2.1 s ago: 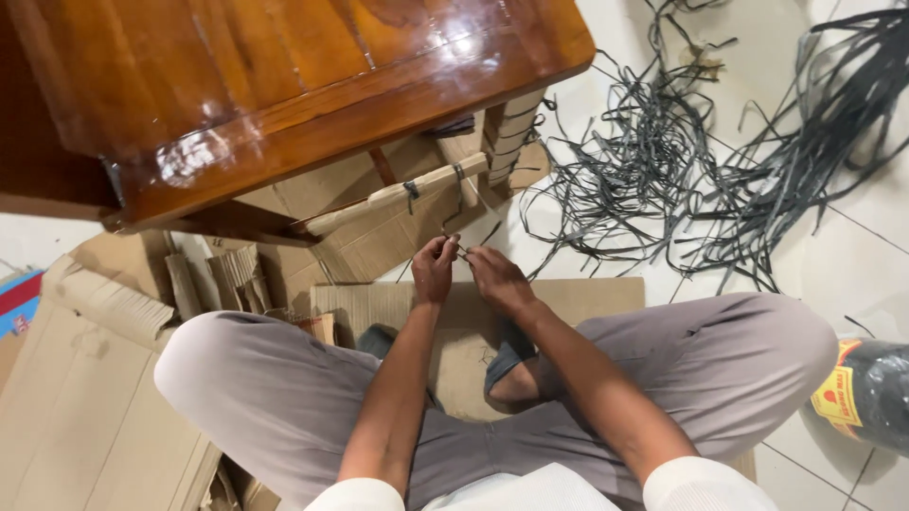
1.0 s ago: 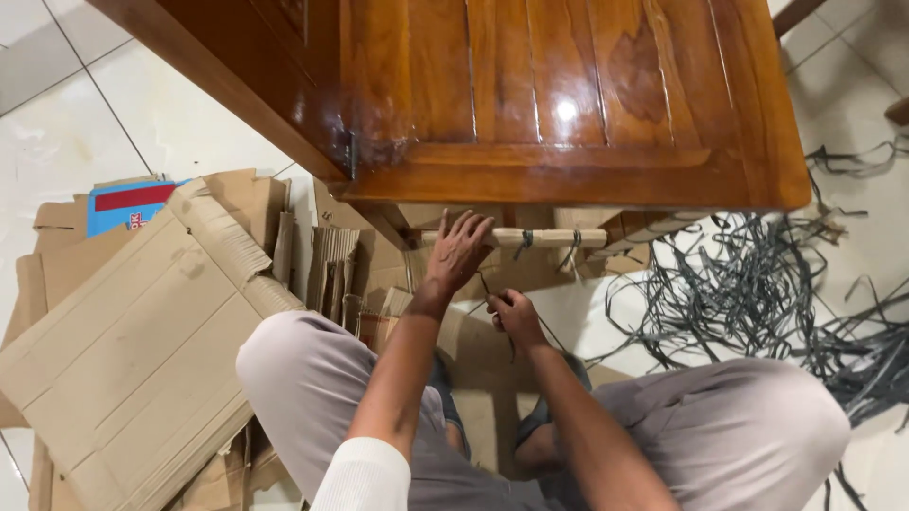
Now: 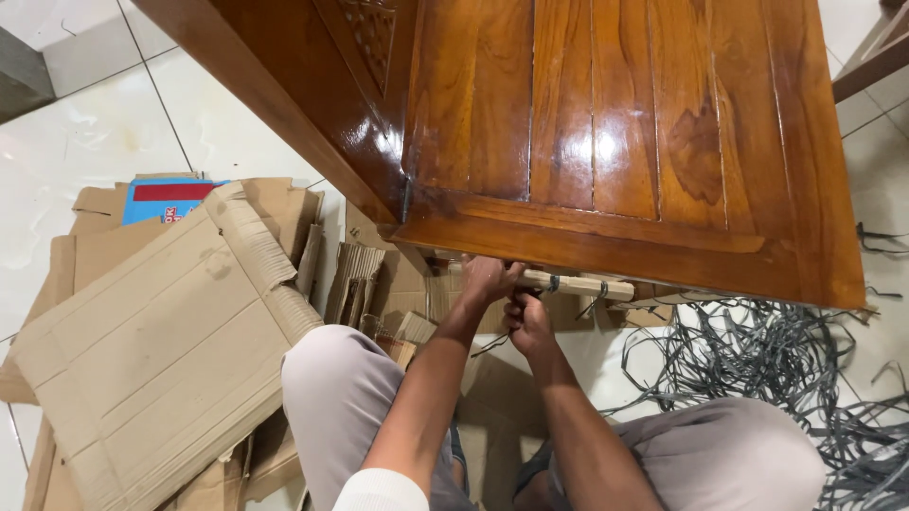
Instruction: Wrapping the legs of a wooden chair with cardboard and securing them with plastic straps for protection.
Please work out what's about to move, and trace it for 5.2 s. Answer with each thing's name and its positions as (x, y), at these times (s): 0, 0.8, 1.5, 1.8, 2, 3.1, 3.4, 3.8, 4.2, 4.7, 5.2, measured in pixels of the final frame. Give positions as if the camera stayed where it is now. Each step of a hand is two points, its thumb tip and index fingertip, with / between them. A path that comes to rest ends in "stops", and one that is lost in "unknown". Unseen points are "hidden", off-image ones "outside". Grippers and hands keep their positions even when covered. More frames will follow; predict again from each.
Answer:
short black plastic strap: (508, 301) (515, 289) (516, 275) (517, 268) (519, 262) (508, 282) (507, 283) (509, 285) stops
left hand: (522, 258)/(515, 250) (517, 264)/(514, 262) (514, 265)/(510, 267) (514, 267)/(510, 265) (515, 268)/(511, 265) (511, 264)/(509, 259) (510, 264)/(507, 260) (511, 266)/(510, 260) (512, 265)/(509, 259) (508, 269)/(505, 263) (513, 275)/(512, 269)
right hand: (518, 291)/(516, 290) (516, 301)/(509, 304) (525, 281)/(525, 283) (530, 256)/(523, 265) (530, 253)/(524, 255) (513, 296)/(503, 288) (511, 292)/(507, 280) (510, 290)/(503, 283) (514, 296)/(507, 293) (511, 307)/(506, 307) (511, 298)/(504, 297)

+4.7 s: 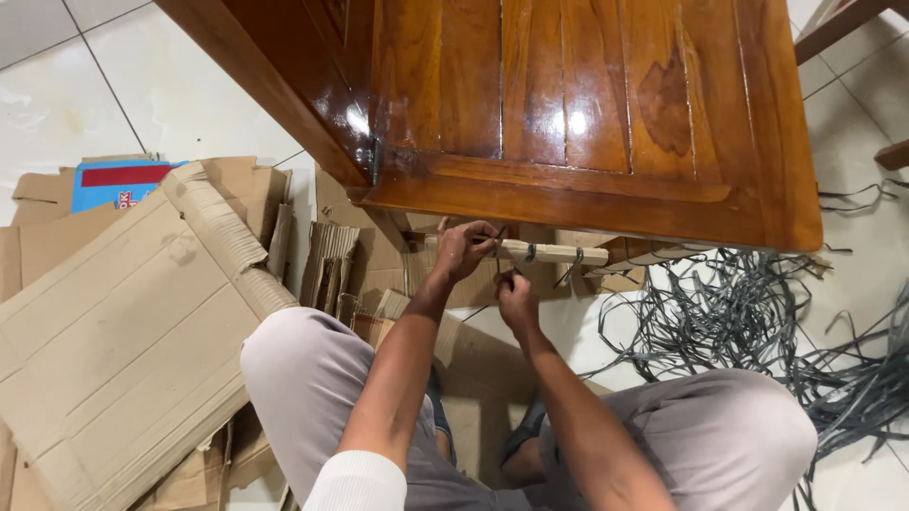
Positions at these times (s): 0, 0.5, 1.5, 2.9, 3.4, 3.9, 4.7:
left hand: (498, 240)/(495, 235) (502, 246)/(502, 240) (503, 247)/(503, 242) (500, 234)/(495, 238) (498, 245)/(493, 242) (495, 229)/(490, 232) (484, 219)/(484, 222)
right hand: (501, 279)/(496, 279) (502, 268)/(495, 267) (510, 248)/(518, 252) (508, 256)/(503, 249) (507, 254)/(501, 250) (503, 260)/(500, 262) (498, 264)/(496, 267)

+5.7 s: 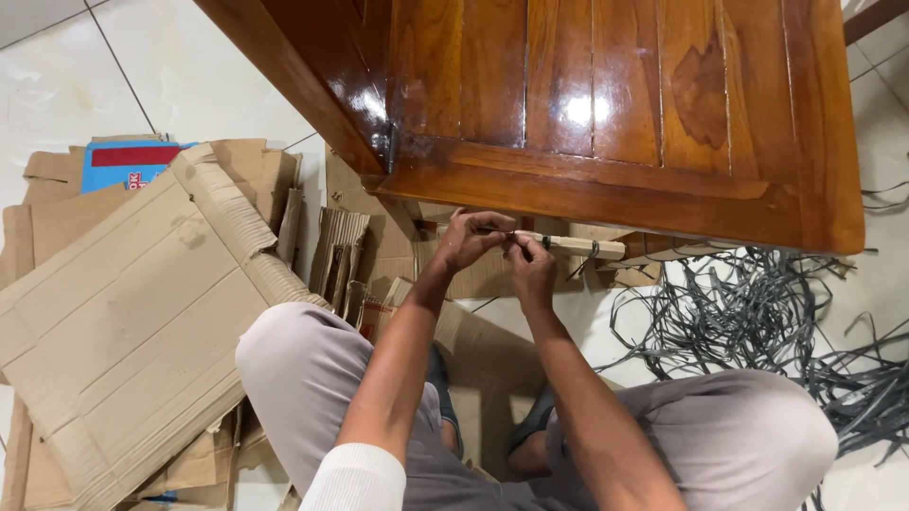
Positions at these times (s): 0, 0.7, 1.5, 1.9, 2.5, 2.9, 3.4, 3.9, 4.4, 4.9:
left hand: (505, 234)/(507, 227) (504, 236)/(503, 231) (503, 234)/(502, 231) (501, 235)/(500, 229) (498, 237)/(503, 232) (501, 238)/(504, 234) (499, 235)/(504, 231) (498, 230)/(501, 227) (507, 241)/(503, 228) (518, 248)/(511, 225)
right hand: (511, 240)/(510, 236) (513, 238)/(515, 236) (509, 239)/(512, 232) (509, 239)/(511, 236) (508, 245)/(505, 240) (507, 243)/(504, 238) (506, 243)/(505, 240) (508, 258)/(510, 259) (503, 291)/(499, 289) (526, 321)/(525, 320)

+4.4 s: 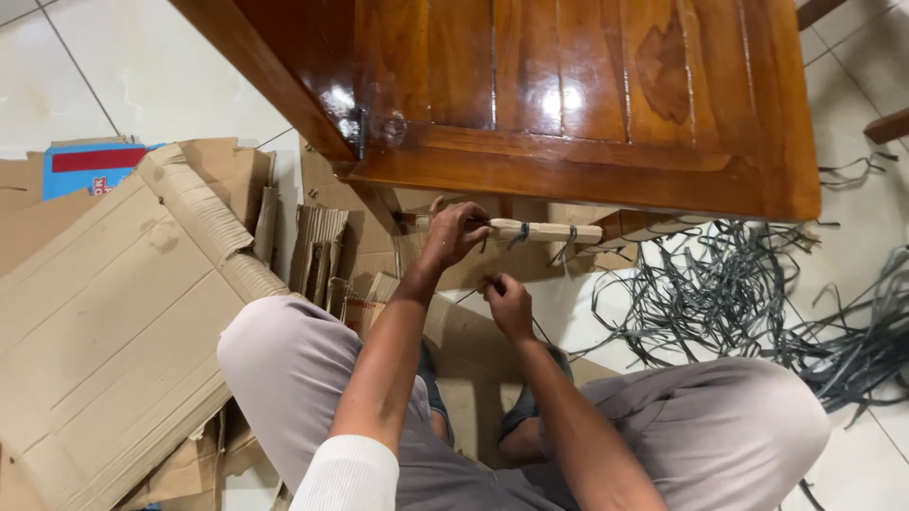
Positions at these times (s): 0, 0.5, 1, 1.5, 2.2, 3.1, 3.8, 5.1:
short black plastic strap: hidden hidden hidden hidden (627, 297) (647, 269) (517, 292) (441, 289)
left hand: (488, 231)/(484, 219) (500, 238)/(492, 215) (562, 329)/(569, 316) (526, 344)/(527, 335) (529, 345)/(528, 338) (530, 344)/(530, 335) (507, 282)/(508, 289) (417, 214)/(416, 206)
right hand: (487, 282)/(484, 280) (512, 310)/(511, 310) (563, 324)/(564, 322) (640, 312)/(647, 302) (626, 323)/(627, 308) (639, 283)/(637, 273) (526, 311)/(527, 306) (458, 274)/(456, 282)

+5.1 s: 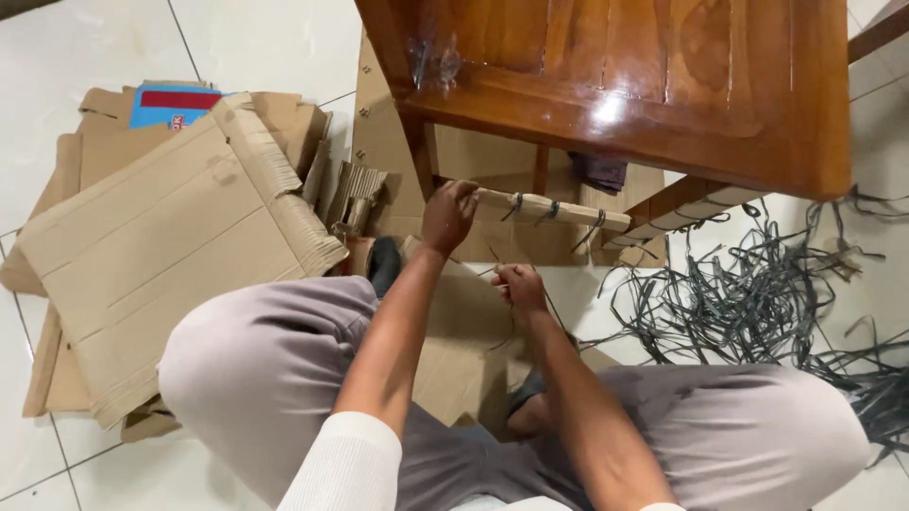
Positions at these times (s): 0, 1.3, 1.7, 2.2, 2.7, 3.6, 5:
short black plastic strap: (483, 273) (475, 249) (476, 243) (477, 195) (485, 179) (476, 209) (476, 196)
left hand: (476, 195)/(475, 188) (483, 196)/(482, 193) (489, 190)/(486, 189) (479, 176)/(475, 182) (478, 186)/(477, 188) (477, 178)/(474, 182) (478, 186)/(483, 179)
right hand: (500, 263)/(496, 271) (486, 221)/(481, 220) (479, 223)/(476, 220) (475, 207)/(471, 209) (494, 177)/(488, 183) (483, 215)/(474, 213) (475, 203)/(483, 206)

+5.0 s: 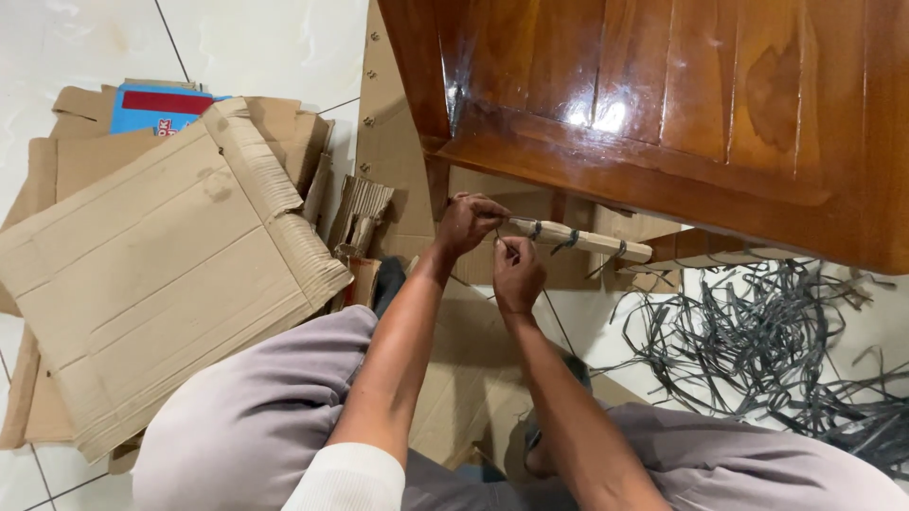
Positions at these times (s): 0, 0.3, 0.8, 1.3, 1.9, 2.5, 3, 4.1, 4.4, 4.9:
short black plastic strap: (498, 233) (502, 223) (508, 220) (504, 220) (508, 220) (499, 223) (496, 228) (504, 214) stops
left hand: (501, 221)/(506, 213) (505, 223)/(507, 214) (503, 221)/(503, 213) (502, 214)/(503, 207) (505, 219)/(501, 211) (495, 198)/(491, 199) (492, 193)/(488, 195) (496, 214)/(501, 206) stops
right hand: (499, 242)/(506, 244) (499, 235)/(504, 231) (515, 217)/(522, 221) (509, 224)/(507, 221) (516, 220)/(509, 222) (505, 236)/(502, 236) (500, 243)/(496, 245) (507, 218)/(508, 216) stops

